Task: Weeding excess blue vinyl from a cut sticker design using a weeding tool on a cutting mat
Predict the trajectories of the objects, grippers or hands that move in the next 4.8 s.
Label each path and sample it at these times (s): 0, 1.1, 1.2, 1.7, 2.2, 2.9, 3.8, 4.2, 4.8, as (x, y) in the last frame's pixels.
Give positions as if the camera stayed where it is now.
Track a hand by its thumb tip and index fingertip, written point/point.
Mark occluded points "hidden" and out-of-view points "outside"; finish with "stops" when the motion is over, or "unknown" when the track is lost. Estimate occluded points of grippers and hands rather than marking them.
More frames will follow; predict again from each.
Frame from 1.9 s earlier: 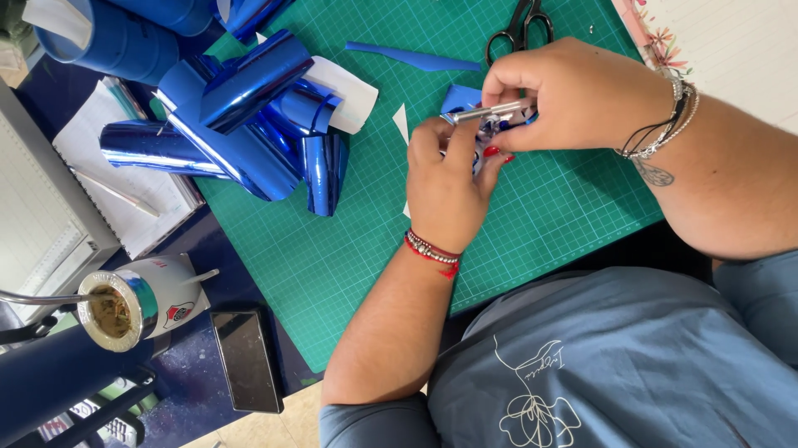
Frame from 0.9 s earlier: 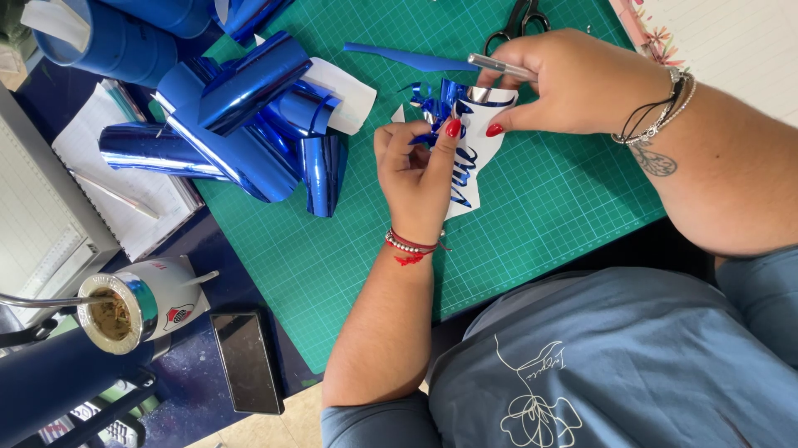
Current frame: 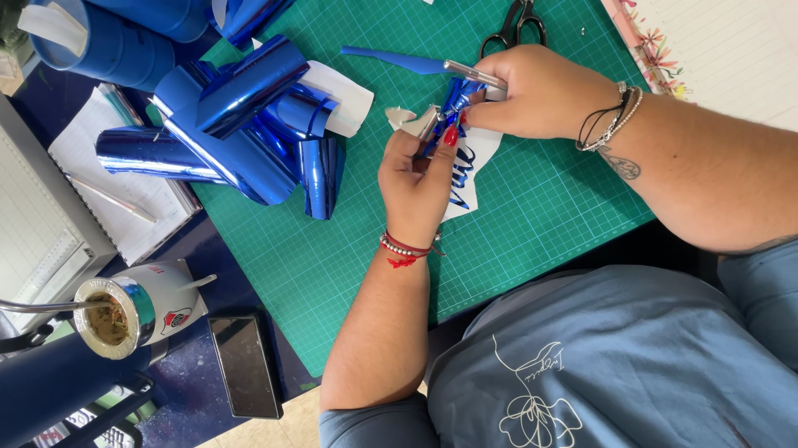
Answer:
silver craft knife: (483, 78) (475, 81) (476, 80) (474, 80) (522, 34) (486, 18) stops
left hand: (449, 139)/(440, 137) (444, 148)/(447, 138) (442, 150)/(446, 137) (440, 149)/(443, 137) (447, 141)/(433, 160) (451, 139)/(441, 158) (444, 130)/(440, 155) (432, 128)/(438, 114) (419, 142)/(412, 109)
right hand: (468, 119)/(475, 120) (468, 114)/(486, 118) (466, 113)/(487, 117) (465, 114)/(485, 115) (536, 71)/(530, 43) (474, 139)/(479, 139) (485, 135)/(480, 142) (486, 134)/(482, 144) (483, 131)/(477, 136)

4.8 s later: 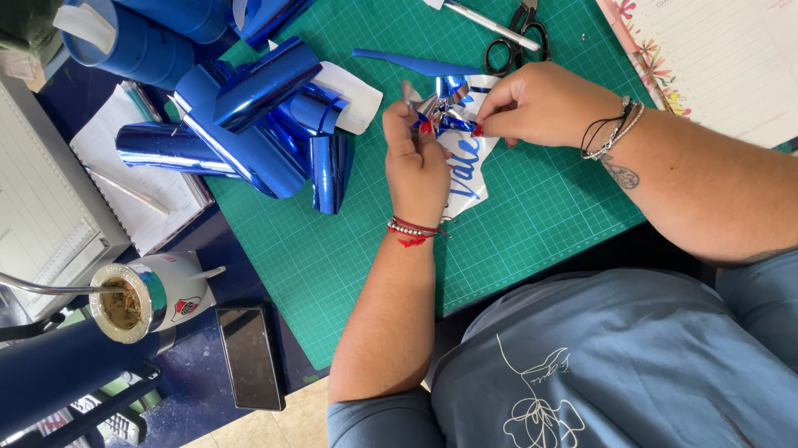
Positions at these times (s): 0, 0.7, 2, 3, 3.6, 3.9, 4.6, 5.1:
excess metallic blue vinyl piece: (439, 109) (445, 116) (449, 109) (436, 110) (432, 123) (433, 126) (421, 137) (418, 129)
left hand: (423, 141)/(417, 109) (485, 140)/(441, 115) (454, 124)/(450, 116) (440, 117)/(435, 108) (440, 117)/(439, 110) (439, 117)/(434, 104) (427, 125)/(428, 119) (401, 138)/(402, 132)
right hand: (485, 131)/(479, 136) (484, 130)/(476, 138) (481, 127)/(473, 131) (475, 123)/(494, 140) (466, 124)/(505, 126) (454, 127)/(496, 145) (459, 92)/(465, 89) (457, 91)/(460, 98)

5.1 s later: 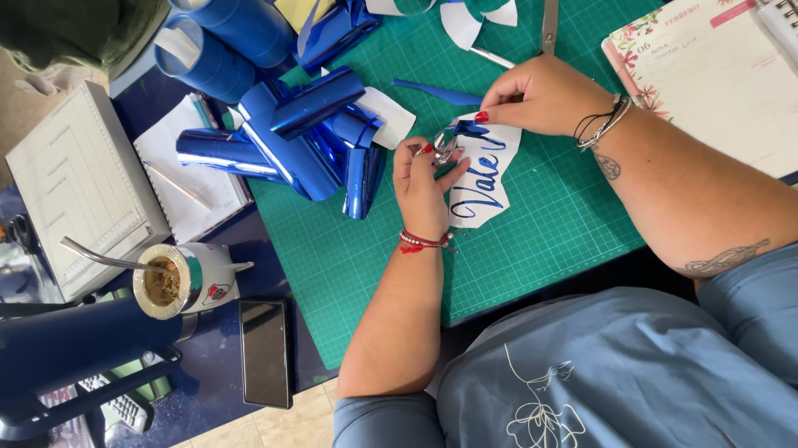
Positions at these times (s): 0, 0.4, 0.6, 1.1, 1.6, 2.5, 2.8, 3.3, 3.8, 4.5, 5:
silver craft knife: (501, 61) (501, 61) (501, 61) (501, 61) (501, 61) (501, 61) (501, 61) (501, 61) (501, 66) (517, 119) (497, 130)
white sticker sheet with blue lettering: (481, 171) (482, 169) (484, 167) (488, 176) (487, 175) (489, 168) (488, 169) (484, 183) (469, 187) (476, 182) (476, 182)
excess metallic blue vinyl piece: (446, 143) (448, 150) (445, 140) (407, 136) (431, 77) (436, 17) (429, 69) stops
left hand: (428, 154)/(430, 150) (424, 159)/(424, 163) (423, 163)/(426, 160) (391, 153)/(371, 138) (391, 105)/(376, 85) (403, 67)/(410, 42) (400, 85)/(382, 21) (508, 212)/(463, 136) (469, 222)/(466, 147) (478, 210)/(481, 182) (477, 211)/(480, 182)
right hand: (481, 117)/(482, 123) (488, 116)/(489, 119) (490, 116)/(494, 119) (498, 120)/(501, 124) (502, 117)/(505, 119) (506, 108)/(506, 117) (510, 115)/(506, 117) (505, 144)/(513, 145) (516, 79)/(529, 80) (497, 155)/(499, 130) (485, 164)/(481, 118)

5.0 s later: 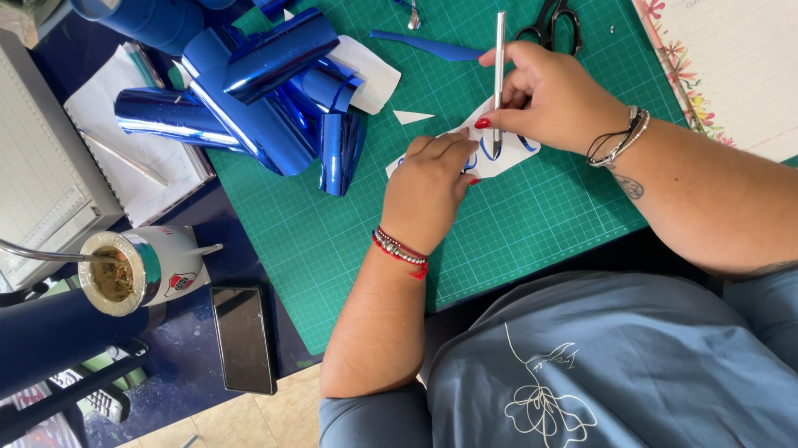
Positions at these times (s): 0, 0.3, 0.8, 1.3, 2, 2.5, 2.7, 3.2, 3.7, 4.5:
silver craft knife: (499, 82) (495, 90) (494, 94) (494, 93) (494, 94) (494, 86) (492, 88) (493, 85) (495, 76) (588, 56)
left hand: (472, 180)/(476, 146) (473, 181)/(476, 146) (478, 179)/(480, 153) (485, 166)/(475, 153) (485, 162)/(473, 158) (485, 165)/(478, 154) (483, 164)/(481, 152) (502, 184)/(492, 157) (509, 189)/(492, 161) (491, 171)/(477, 126)
right hand: (482, 125)/(479, 66) (479, 133)/(476, 73) (483, 135)/(473, 77) (482, 137)/(474, 79) (482, 141)/(484, 98) (481, 132)/(487, 88) (480, 136)/(487, 91) (479, 132)/(484, 87) (483, 116)/(486, 76) (534, 79)/(546, 70)

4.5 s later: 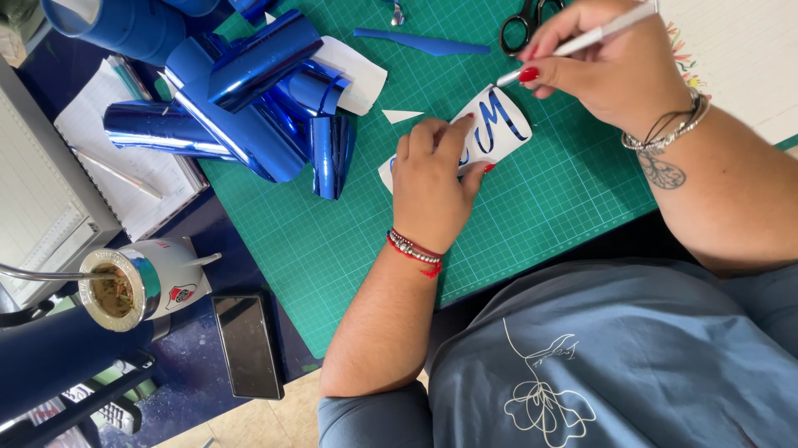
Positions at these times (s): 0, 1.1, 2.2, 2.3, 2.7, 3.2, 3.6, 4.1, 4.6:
silver craft knife: (576, 45) (549, 119) (549, 139) (548, 141) (549, 135) (548, 135) (551, 141) (585, 103) (499, 62)
left hand: (486, 166)/(468, 121) (491, 173)/(466, 120) (492, 174)/(465, 120) (492, 174)/(466, 119) (491, 174)/(466, 119) (491, 175)/(465, 119) (491, 174)/(482, 125) (485, 176)/(492, 142) (491, 167)/(493, 135)
right hand: (523, 71)/(535, 61) (583, 114)/(551, 116) (584, 129)/(551, 132) (582, 133)/(551, 134) (586, 126)/(553, 128) (584, 126)/(551, 129) (580, 133)/(551, 136) (604, 99)/(577, 99) (496, 109)/(522, 91)

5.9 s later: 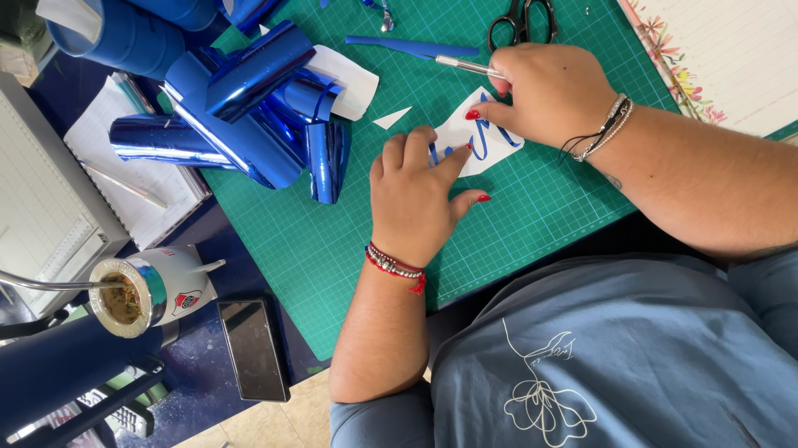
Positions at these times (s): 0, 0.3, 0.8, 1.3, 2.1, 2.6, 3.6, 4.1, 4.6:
silver craft knife: (486, 71) (487, 70) (486, 74) (487, 72) (489, 25) (516, 70) (528, 114) (528, 120) (518, 114)
white sticker sheet with blue lettering: (455, 143) (456, 140) (457, 143) (451, 149) (480, 121) (477, 136) (463, 134) stops
left hand: (484, 202)/(465, 149) (495, 202)/(478, 154) (481, 201)/(482, 158) (443, 201)/(411, 140) (485, 195)/(453, 141) (507, 219)/(469, 154) (512, 220)/(461, 153) stops
right hand: (473, 115)/(514, 94) (476, 114)/(513, 94) (478, 115)/(515, 95) (479, 112)/(516, 96) (521, 53)/(512, 40) (506, 67)/(484, 65) (466, 138)/(479, 137) (471, 138)/(480, 139) (459, 131)/(474, 129)

